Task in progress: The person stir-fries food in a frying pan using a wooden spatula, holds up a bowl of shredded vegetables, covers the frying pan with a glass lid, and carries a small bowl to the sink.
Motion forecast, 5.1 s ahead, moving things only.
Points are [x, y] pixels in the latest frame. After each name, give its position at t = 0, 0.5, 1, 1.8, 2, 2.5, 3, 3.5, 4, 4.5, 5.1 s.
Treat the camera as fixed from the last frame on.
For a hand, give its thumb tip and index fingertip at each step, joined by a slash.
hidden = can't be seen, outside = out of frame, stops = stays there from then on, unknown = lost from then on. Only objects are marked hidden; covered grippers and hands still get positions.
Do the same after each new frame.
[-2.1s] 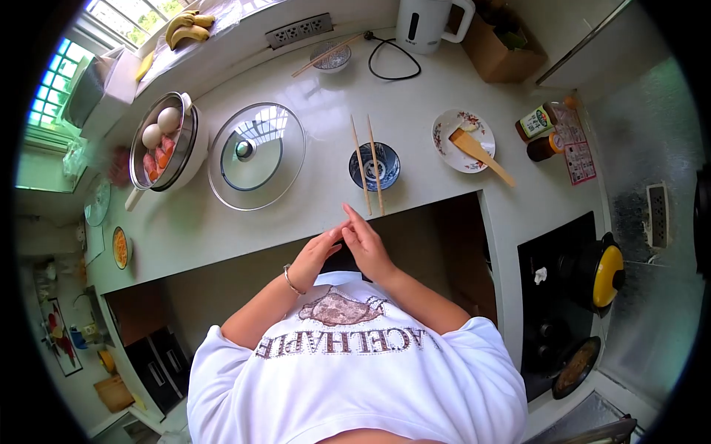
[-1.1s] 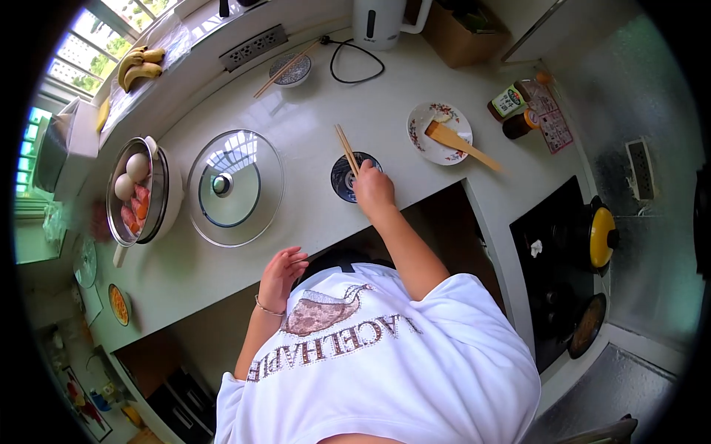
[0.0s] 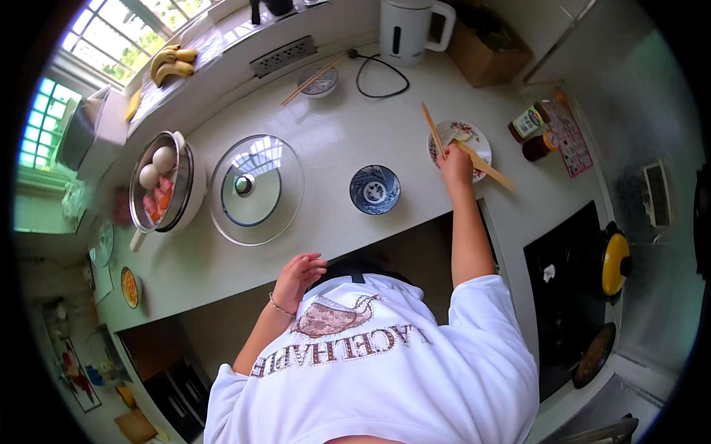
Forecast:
pair of wooden chopsticks: [437, 137] [339, 103] [314, 91] [308, 93] [309, 94] [317, 86] stops
small blue patterned bowl: [374, 190] [374, 190] [374, 190] [374, 190] [374, 190] [374, 190] [374, 190] [364, 222] [320, 283] [270, 327] [212, 356]
left hand: [307, 258]/[318, 255] [284, 273]/[295, 269] [279, 271]/[289, 267] [281, 271]/[291, 266] [281, 270]/[291, 265] [291, 268]/[302, 264] [339, 187]/[344, 185] [339, 230]/[341, 210] [296, 296]/[314, 279] [250, 342]/[264, 328] [203, 372]/[201, 357]
right hand: [443, 157]/[447, 156] [361, 105]/[361, 98] [327, 79]/[327, 79] [319, 80]/[318, 81] [321, 79]/[320, 81] [334, 68]/[326, 62] [418, 191]/[411, 187] [410, 232]/[396, 211] [369, 294]/[354, 273] [327, 343]/[320, 326] [242, 229]/[245, 212]

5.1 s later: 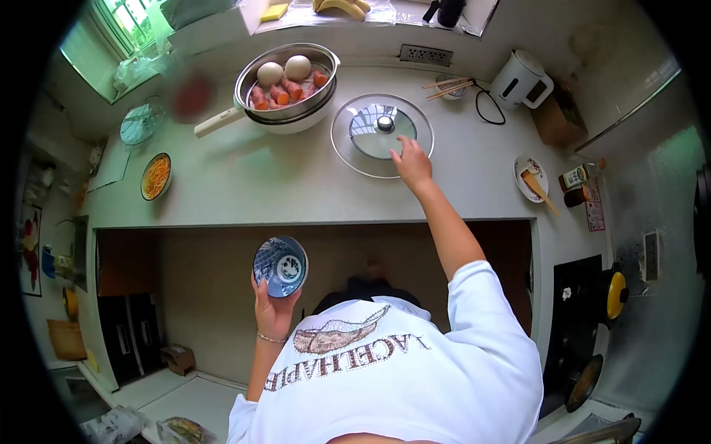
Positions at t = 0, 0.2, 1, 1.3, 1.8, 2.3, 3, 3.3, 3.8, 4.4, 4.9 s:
small blue patterned bowl: [280, 266] [277, 269] [353, 254] [437, 291] [528, 331] [536, 332] [535, 336] [524, 333] [506, 329] [497, 324] [493, 316]
glass lid with knob: [382, 135] [383, 135] [514, 304] [558, 389] [584, 394] [584, 382] stops
left hand: [266, 279]/[264, 263] [265, 282]/[263, 267] [339, 259]/[342, 241] [433, 294]/[438, 279] [533, 340]/[534, 331] [543, 341]/[542, 329] [542, 344]/[541, 332] [530, 341]/[530, 330] [513, 341]/[511, 325] [504, 332]/[502, 318] [499, 325]/[498, 311]
right hand: [393, 149]/[401, 139] [377, 124]/[391, 115] [540, 307]/[551, 313] [579, 395]/[577, 403] [598, 394]/[597, 400] [597, 381]/[598, 388] [600, 379]/[600, 386] [583, 382]/[586, 383] [557, 362]/[570, 361] stops

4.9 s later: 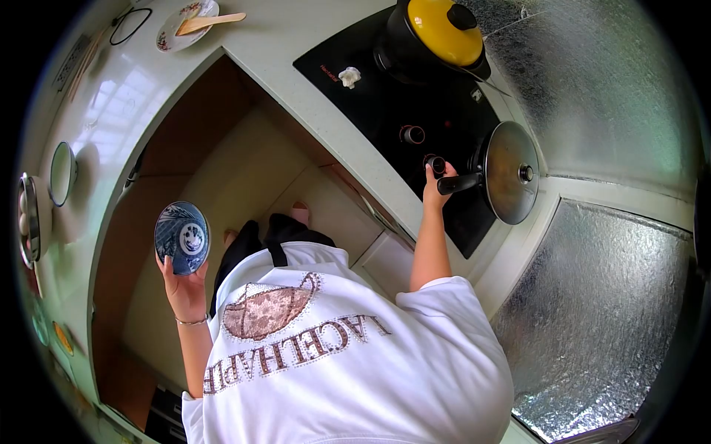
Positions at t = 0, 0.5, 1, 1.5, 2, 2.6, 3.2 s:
small blue patterned bowl: [182, 238] [176, 239] [161, 240] [136, 244] [91, 335] [78, 387] hidden
left hand: [170, 259]/[167, 237] [166, 260]/[162, 241] [157, 260]/[150, 249] [136, 265]/[132, 263] [95, 348]/[100, 350] [82, 398]/[85, 396] unknown
right hand: [426, 166]/[445, 162] [304, 209]/[308, 184] [230, 186]/[218, 174] [186, 172]/[171, 169] [80, 250]/[75, 251] unknown

